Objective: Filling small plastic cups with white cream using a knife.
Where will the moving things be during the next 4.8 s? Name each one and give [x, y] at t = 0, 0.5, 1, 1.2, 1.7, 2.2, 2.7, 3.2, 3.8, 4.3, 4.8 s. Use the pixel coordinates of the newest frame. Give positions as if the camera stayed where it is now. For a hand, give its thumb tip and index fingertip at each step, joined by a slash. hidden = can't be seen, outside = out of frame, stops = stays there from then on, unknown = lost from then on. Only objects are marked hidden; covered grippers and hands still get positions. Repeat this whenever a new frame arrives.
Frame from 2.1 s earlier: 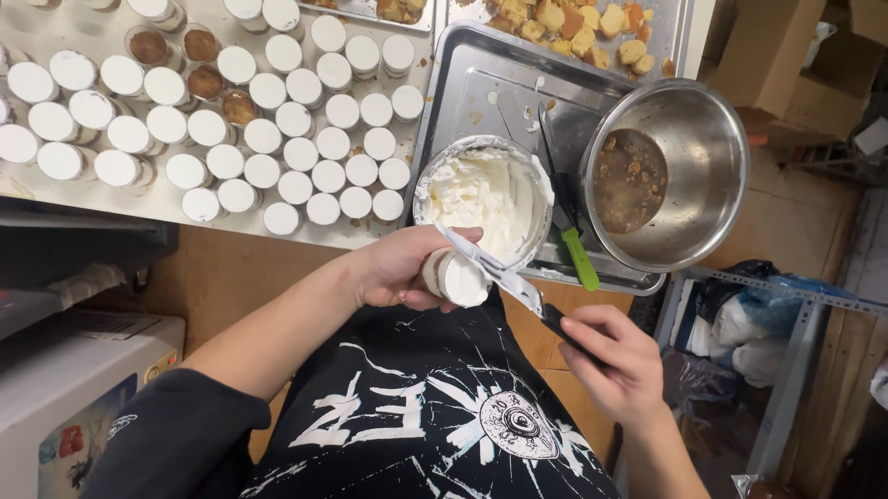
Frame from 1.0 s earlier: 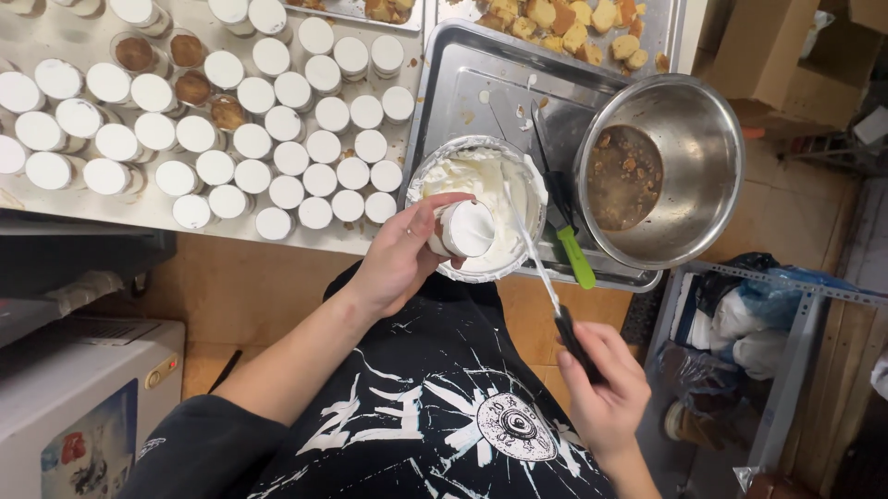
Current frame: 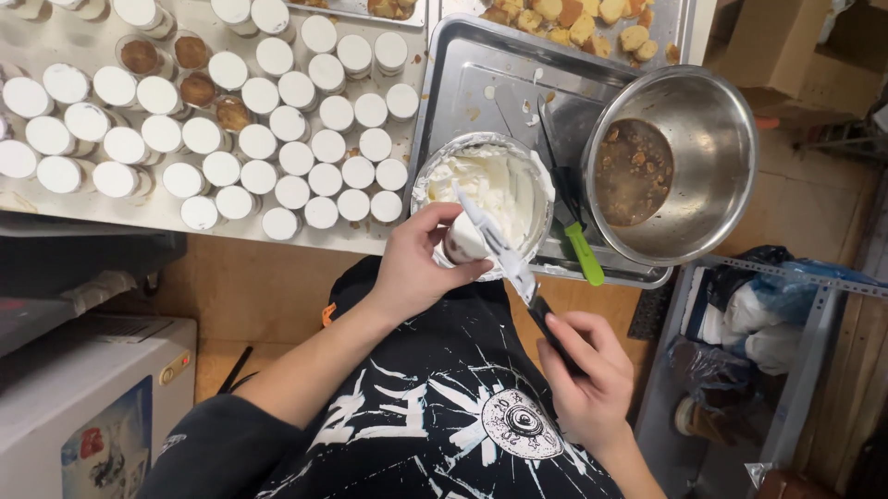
black-handled icing knife: [524, 281] [535, 285] [471, 331] [543, 291] [540, 299] [532, 294] [477, 305] [501, 313] [567, 289] [600, 249] [608, 163]
small plastic dessert cup: [468, 237] [466, 234] [467, 234] [448, 234] [437, 250] [446, 268] [434, 293] [456, 273] [347, 266] [334, 232] [368, 279]
left hand: [487, 268]/[476, 214] [475, 262]/[463, 209] [472, 256]/[460, 205] [463, 255]/[449, 203] [445, 272]/[429, 221] [422, 279]/[437, 245] [392, 263]/[424, 265] [414, 257]/[438, 252] [355, 254]/[322, 237] [349, 223]/[302, 211] [135, 92]/[94, 75]
right hand: [541, 344]/[549, 316] [552, 351]/[561, 323] [525, 377]/[518, 344] [564, 356]/[563, 315] [557, 344]/[554, 322] [561, 352]/[561, 316] [518, 352]/[515, 322] [540, 368]/[533, 333] [591, 329]/[587, 311] [618, 301]/[623, 279] [602, 219]/[604, 194]

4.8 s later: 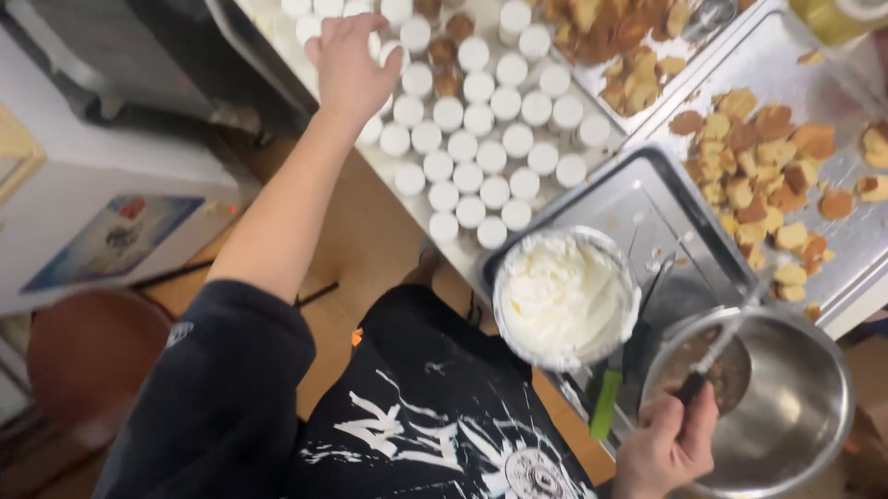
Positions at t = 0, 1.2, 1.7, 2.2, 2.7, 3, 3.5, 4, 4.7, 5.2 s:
black-handled icing knife: [710, 358] [633, 312] [647, 364] [653, 356] [599, 367] [550, 362] [568, 378] [571, 407] [581, 437] [579, 416]
small plastic dessert cup: hidden [349, 135] [485, 396] [491, 418] [472, 339] [472, 331] [509, 316] [568, 354] [565, 317] [563, 325]
left hand: [399, 48]/[384, 20] [332, 145]/[350, 120] [486, 387]/[480, 355] [517, 433]/[496, 379] [466, 356]/[483, 307] [467, 347]/[485, 300] [507, 338]/[512, 286] [552, 378]/[562, 329] [548, 347]/[566, 298] [542, 354]/[565, 307]
right hand: [671, 398]/[687, 379] [634, 363]/[651, 333] [688, 403]/[680, 376] [689, 385]/[682, 357] [613, 402]/[616, 385] [567, 393]/[558, 374] [580, 437]/[577, 407] [563, 465]/[583, 451] outside/[596, 487] [571, 495]/[593, 472]

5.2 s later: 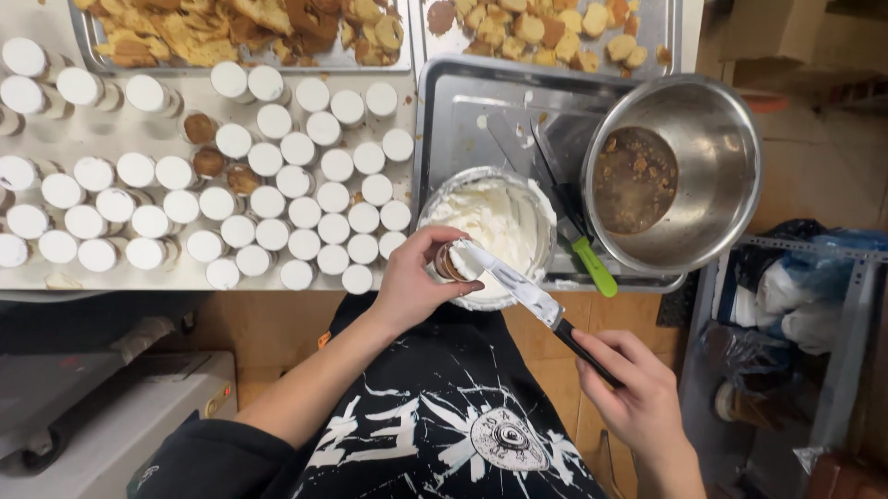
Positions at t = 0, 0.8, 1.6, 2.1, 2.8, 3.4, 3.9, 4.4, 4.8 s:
black-handled icing knife: [541, 305] [583, 319] [580, 302] [518, 266] [531, 285] [555, 298] [569, 300] [581, 308] [573, 298]
small plastic dessert cup: [457, 261] [493, 284] [479, 270] [416, 275] [420, 280] [483, 280] [488, 289] stops
left hand: [478, 287]/[463, 237] [513, 312]/[498, 264] [502, 296]/[484, 249] [444, 287]/[412, 254] [446, 293]/[416, 260] [506, 307]/[488, 263] [509, 314]/[494, 266] stops
right hand: [582, 364]/[581, 336] [641, 365]/[627, 339] [637, 344]/[624, 315] [543, 286]/[532, 267] [580, 302]/[554, 290] [599, 335]/[593, 317] [618, 341]/[612, 321] [635, 334]/[627, 321] [626, 332]/[617, 315]

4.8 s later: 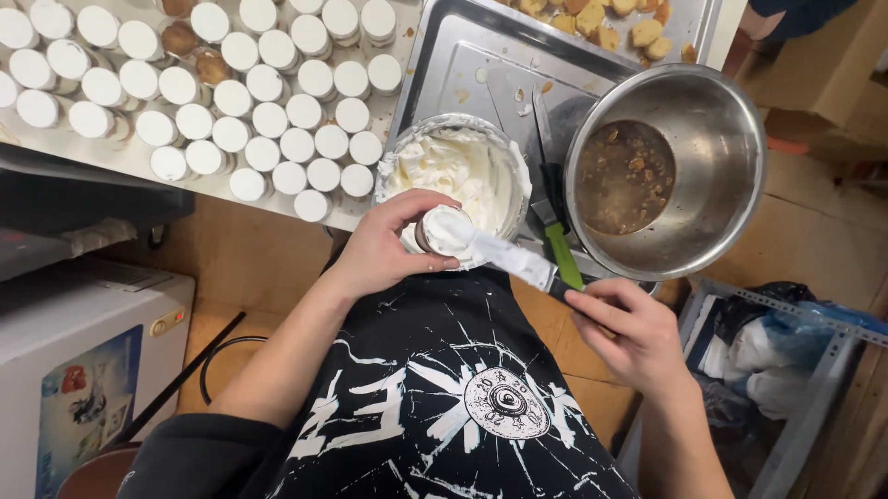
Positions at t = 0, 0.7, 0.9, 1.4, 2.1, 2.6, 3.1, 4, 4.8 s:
black-handled icing knife: [531, 268] [539, 265] [539, 266] [532, 252] [519, 265] [531, 262] [497, 289] [510, 257] [509, 244]
small plastic dessert cup: [443, 231] [438, 233] [435, 232] [433, 218] [435, 223] [413, 211] [428, 218] [402, 213] [407, 225]
left hand: [453, 267]/[455, 209] [446, 269]/[450, 210] [445, 269]/[448, 209] [453, 242]/[431, 193] [452, 252]/[439, 196] [426, 246]/[404, 174] [420, 251]/[423, 192] [368, 176]/[420, 198] [381, 183]/[411, 216]
right hand: [578, 317]/[572, 295] [587, 309]/[584, 292] [586, 309]/[580, 291] [577, 308]/[577, 284] [546, 313]/[547, 287] [569, 320]/[573, 296] [546, 334]/[539, 309] [547, 311]/[549, 284] [539, 297]/[541, 270]

